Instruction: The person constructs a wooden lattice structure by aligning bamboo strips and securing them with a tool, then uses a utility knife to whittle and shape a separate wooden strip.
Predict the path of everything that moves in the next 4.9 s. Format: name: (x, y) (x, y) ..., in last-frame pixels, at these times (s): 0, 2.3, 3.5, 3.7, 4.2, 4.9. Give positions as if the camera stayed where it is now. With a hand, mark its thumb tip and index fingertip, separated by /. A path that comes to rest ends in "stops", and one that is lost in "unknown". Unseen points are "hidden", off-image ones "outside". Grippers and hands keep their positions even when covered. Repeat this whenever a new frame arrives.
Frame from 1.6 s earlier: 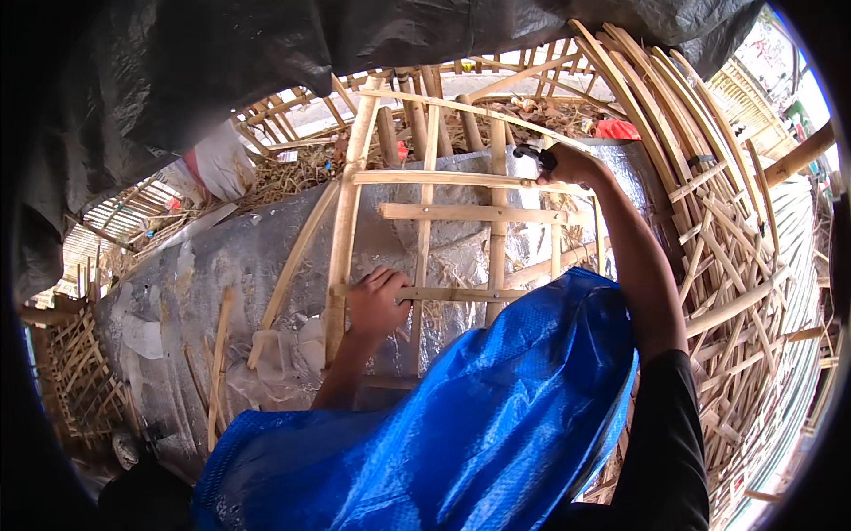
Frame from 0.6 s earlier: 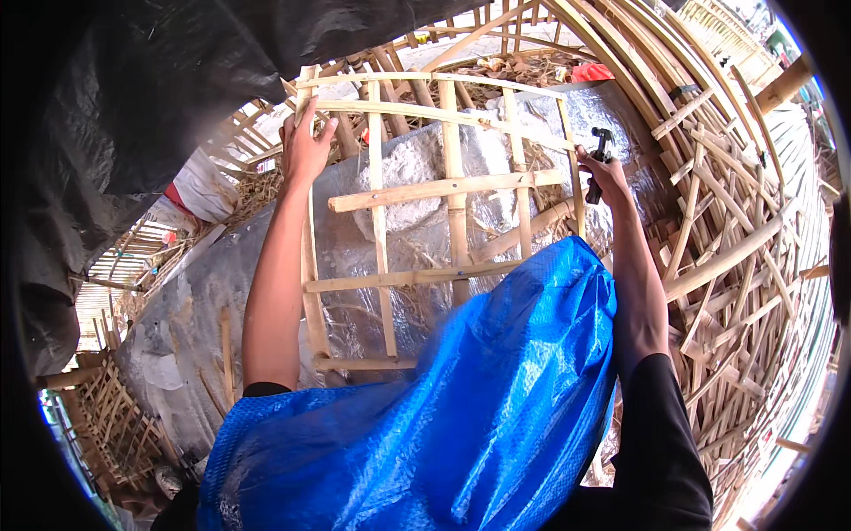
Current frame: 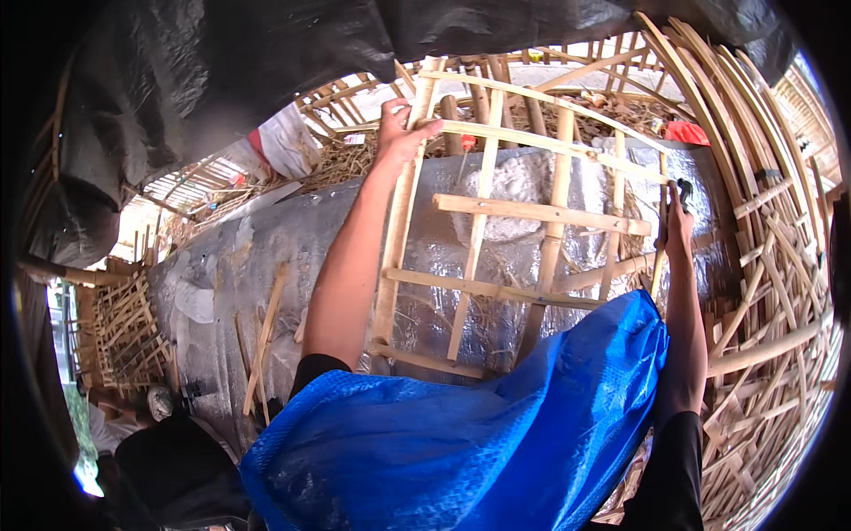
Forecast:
bamboo lattice frame: (532, 212) hidden (608, 209) (609, 213) (606, 203) (597, 205)
black hammer multi-tool with folding knife: (683, 194) hidden (817, 260) (801, 272) (761, 286) hidden
long flat bamboo strip: (558, 146) hidden (682, 86) (689, 111) (672, 86) (659, 92)

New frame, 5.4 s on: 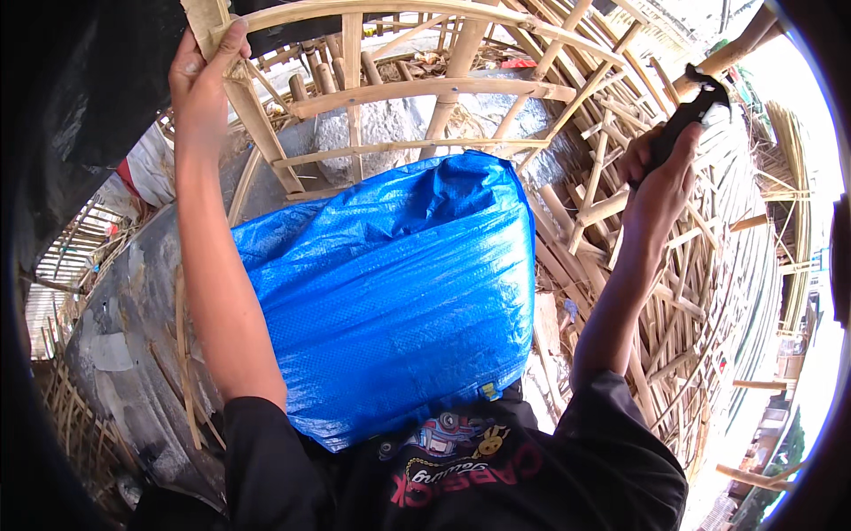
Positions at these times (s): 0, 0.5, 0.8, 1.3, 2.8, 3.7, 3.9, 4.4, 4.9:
bamboo lattice frame: (423, 88) (420, 55) (421, 49) (435, 73) (418, 90) (385, 109) stops
black hammer multi-tool with folding knife: (683, 122) (577, 165) (584, 94) (568, 61) (638, 228) (493, 188) (495, 186) (478, 184) (444, 178)
long flat bamboo strip: (445, 7) (407, 6) (419, 3) (448, 38) (558, 211) (417, 174) (429, 180) (445, 189) (417, 183)
left hand: (235, 28)/(231, 12) (270, 24)/(262, 8) (264, 24)/(256, 7) (287, 73)/(289, 33) (281, 101)/(287, 111) (431, 84)/(431, 112) (469, 126)/(454, 128) (490, 152)/(464, 134) (454, 116)/(421, 117)
right hand: (700, 131)/(652, 134) (592, 166)/(568, 201) (545, 92)/(543, 126) (540, 35)/(534, 36) (616, 202)/(609, 198) (523, 166)/(482, 183) (531, 169)/(479, 185) (509, 166)/(453, 198) (457, 200)/(458, 186)

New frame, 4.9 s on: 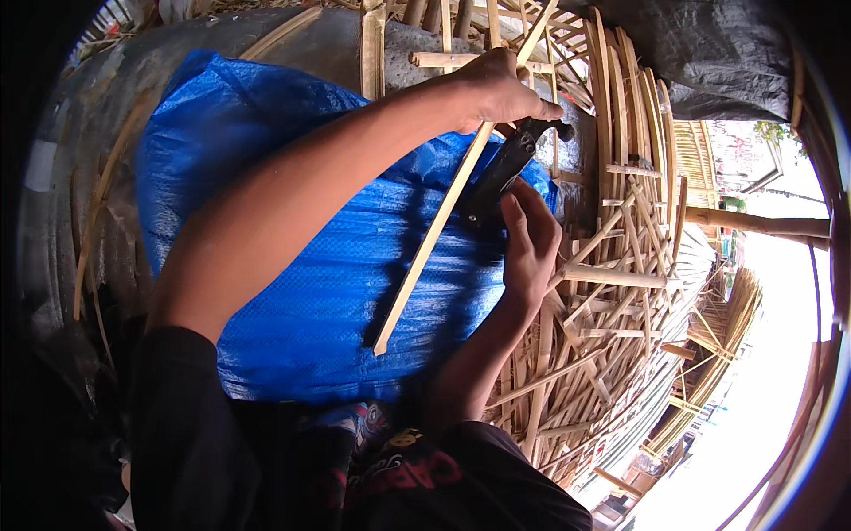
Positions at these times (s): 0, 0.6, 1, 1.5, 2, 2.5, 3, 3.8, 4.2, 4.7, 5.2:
black hammer multi-tool with folding knife: (505, 166) (508, 168) (511, 180) (510, 161) (506, 167) (510, 156) (514, 166) (551, 165) (529, 157) (515, 156) (506, 156)
long flat bamboo strip: (475, 153) (475, 166) (483, 164) (482, 168) (489, 166) (488, 170) (502, 164) (513, 153) (496, 171) (479, 178) (473, 181)
left hand: (564, 123)/(522, 96) (559, 129)/(529, 104) (574, 138)/(544, 112) (566, 128)/(550, 113) (567, 131)/(540, 112) (558, 117)/(546, 104) (573, 145)/(539, 135) (606, 139)/(581, 123) (575, 128)/(557, 133) (560, 135)/(555, 132) (553, 128)/(547, 130)
right hand: (509, 196)/(510, 181) (505, 188)/(512, 180) (535, 200)/(523, 183) (503, 185)/(503, 180) (512, 186)/(508, 184) (496, 182)/(500, 180) (493, 191)/(496, 187) (538, 188)/(545, 186) (518, 177)/(508, 172) (494, 186)/(499, 177) (490, 183)/(499, 174)

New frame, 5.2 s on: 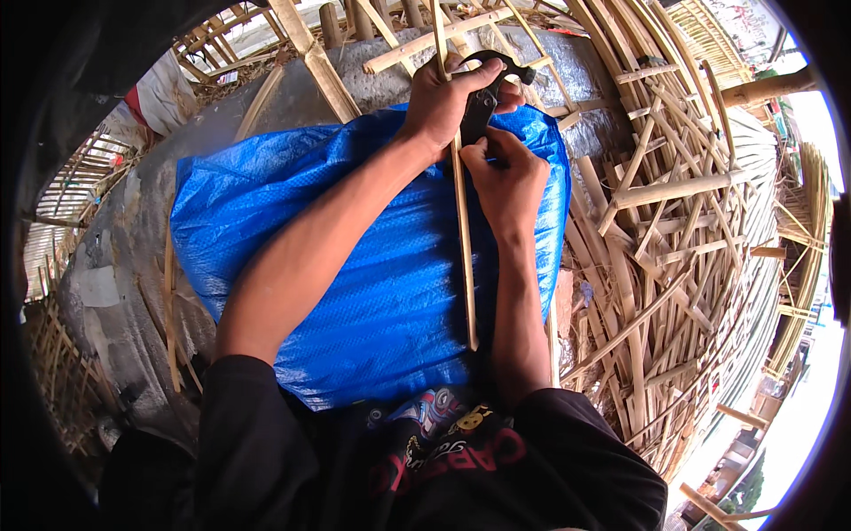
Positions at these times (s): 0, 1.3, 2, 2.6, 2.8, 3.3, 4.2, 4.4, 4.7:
black hammer multi-tool with folding knife: (477, 112) (474, 111) (469, 101) (463, 83) (462, 77) (484, 58) (466, 56) (453, 47) (448, 53)
long flat bamboo strip: (456, 149) (447, 139) (441, 135) (435, 107) (436, 103) (453, 86) (451, 102) (451, 109) (465, 122)
left hand: (499, 64)/(502, 69) (491, 51)/(497, 62) (463, 36)/(478, 53) (450, 3)/(462, 15) outside/(461, 6) outside outside outside outside
right hand: (478, 143)/(484, 131) (477, 141)/(486, 139) (493, 138)/(504, 139) (508, 134)/(510, 138) (508, 135)/(511, 139) (529, 148)/(537, 157) (534, 141)/(514, 162) (532, 141)/(508, 163) (534, 142)/(509, 150)

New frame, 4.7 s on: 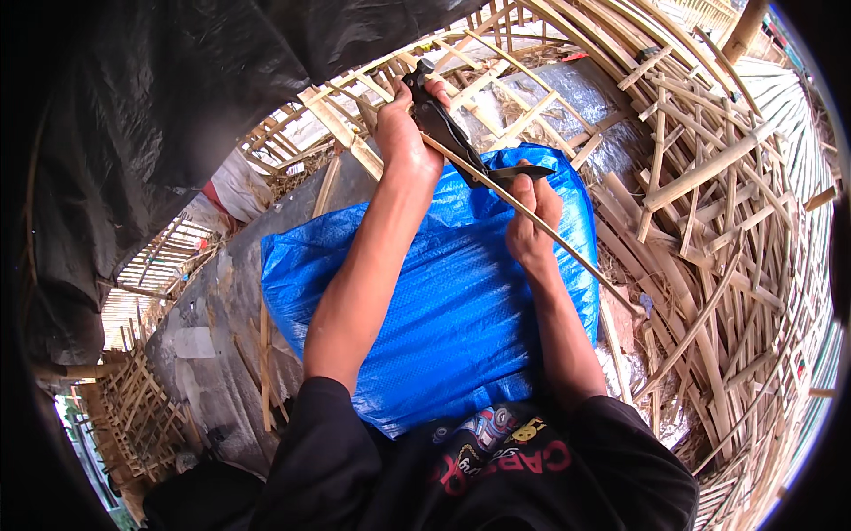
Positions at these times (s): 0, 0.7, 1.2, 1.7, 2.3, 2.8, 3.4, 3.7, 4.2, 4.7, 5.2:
black hammer multi-tool with folding knife: (441, 127) (437, 115) (481, 94) (573, 114) (559, 130) (533, 141) (491, 50) (416, 107) (421, 106) (417, 103) (417, 97)
long flat bamboo strip: (479, 175) (487, 124) (478, 103) (470, 104) (325, 59) (367, 23) (369, 24) (367, 30) (378, 48) (372, 58) (389, 55)
left hand: (397, 82)/(419, 76) (367, 100)/(386, 84) (388, 91)/(429, 74) (445, 100)/(463, 89) (319, 50)/(321, 53) outside outside outside outside outside outside
right hand: (521, 175)/(510, 188) (465, 172)/(469, 168) (509, 110)/(490, 109) (606, 108)/(588, 106) (573, 119)/(549, 114) (522, 150)/(522, 141) (488, 91)/(500, 52) (423, 126)/(428, 99) (426, 124)/(428, 98) (433, 131)/(442, 100) (425, 120)/(422, 129)

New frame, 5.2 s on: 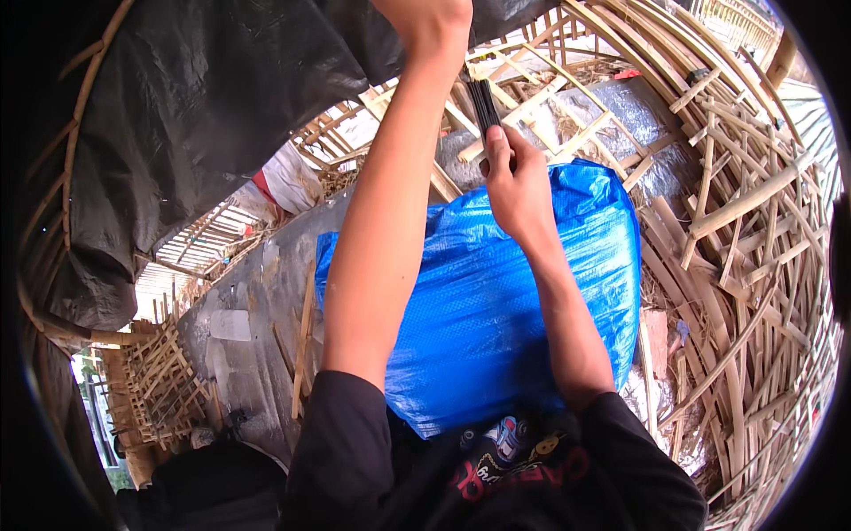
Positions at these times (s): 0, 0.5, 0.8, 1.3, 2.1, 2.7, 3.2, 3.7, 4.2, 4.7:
black hammer multi-tool with folding knife: (485, 114) (547, 81) (496, 106) (512, 108) (494, 113) (529, 49) (505, 63) (470, 89) (454, 95) (527, 41)
long flat bamboo strip: (465, 73) (487, 85) (479, 85) (473, 71) (465, 53) (452, 53) (448, 58) (435, 43) (425, 55) (439, 63)
right hand: (493, 137)/(488, 145) (526, 108)/(511, 123) (495, 124)/(505, 147) (499, 141)/(505, 143) (490, 153)/(513, 111) (507, 82)/(501, 82) (514, 80)/(497, 101) (478, 110)/(496, 131) (468, 104)/(468, 136) (519, 47)/(501, 79)

